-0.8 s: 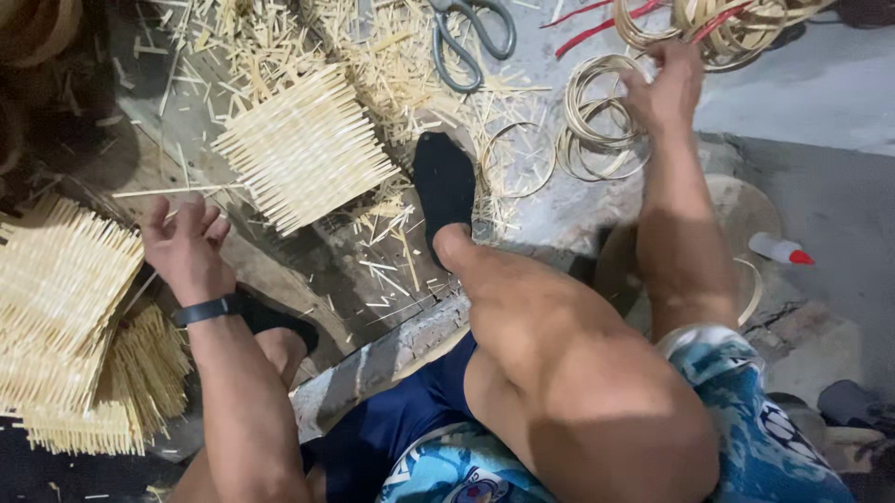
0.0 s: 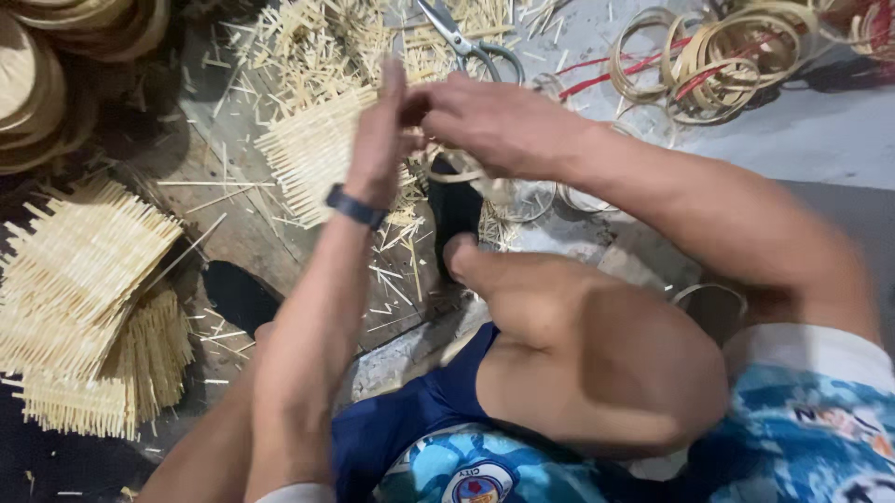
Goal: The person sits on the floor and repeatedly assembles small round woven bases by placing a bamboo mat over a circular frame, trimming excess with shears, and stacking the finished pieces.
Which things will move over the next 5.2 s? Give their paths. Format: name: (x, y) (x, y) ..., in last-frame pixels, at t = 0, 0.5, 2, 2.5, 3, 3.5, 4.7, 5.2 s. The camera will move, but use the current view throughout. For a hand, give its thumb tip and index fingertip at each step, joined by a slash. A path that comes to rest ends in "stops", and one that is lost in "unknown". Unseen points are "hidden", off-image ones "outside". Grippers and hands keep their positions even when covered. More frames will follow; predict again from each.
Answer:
thin bamboo ring: (452, 151) (505, 156) (396, 148) (344, 139) (345, 132) (348, 130) (357, 136) (353, 136)
woven bamboo mat: (324, 154) (324, 154) (324, 154) (324, 154) (332, 140) (336, 138) stops
left hand: (388, 76)/(427, 100) (460, 45)/(496, 123) (324, 84)/(326, 122) (289, 138)/(284, 134) (294, 137)/(291, 141) (300, 140)/(294, 141) (328, 98)/(324, 104) unknown
right hand: (476, 146)/(460, 135) (514, 151)/(507, 136) (435, 73)/(447, 104) (379, 108)/(384, 101) (382, 108)/(387, 99) (384, 106)/(390, 100) (360, 175)/(366, 187) (360, 175)/(367, 180)

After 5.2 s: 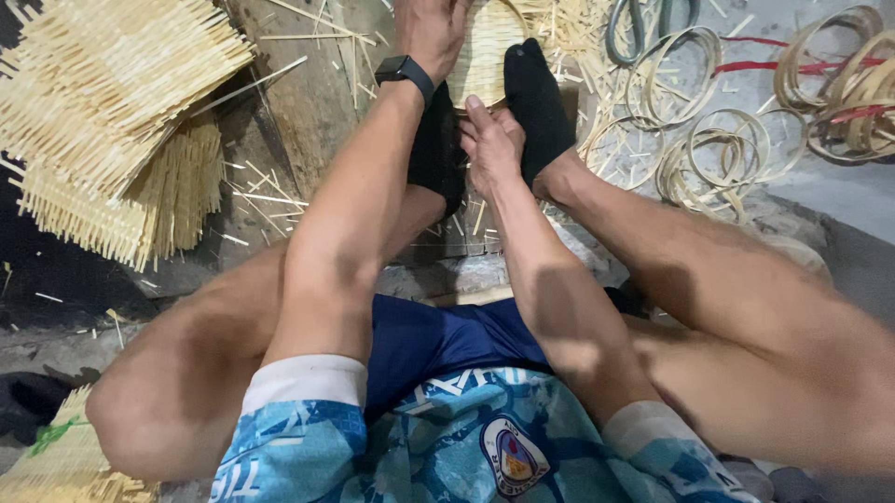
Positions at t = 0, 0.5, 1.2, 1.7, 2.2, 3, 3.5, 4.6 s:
thin bamboo ring: (484, 52) (483, 57) (477, 62) (481, 50) (471, 35) hidden hidden hidden
woven bamboo mat: (485, 53) (488, 53) (489, 38) (498, 34) (502, 30) (503, 37) (500, 13) (503, 10)
large metal shears: (647, 20) (647, 20) (647, 20) (647, 20) (647, 20) outside (644, 40) (574, 30)
round brown shaping block: hidden hidden hidden hidden hidden (469, 60) (490, 53) (489, 51)
right hand: (472, 100)/(474, 109) (470, 106)/(470, 130) (511, 6)/(525, 41) outside unknown

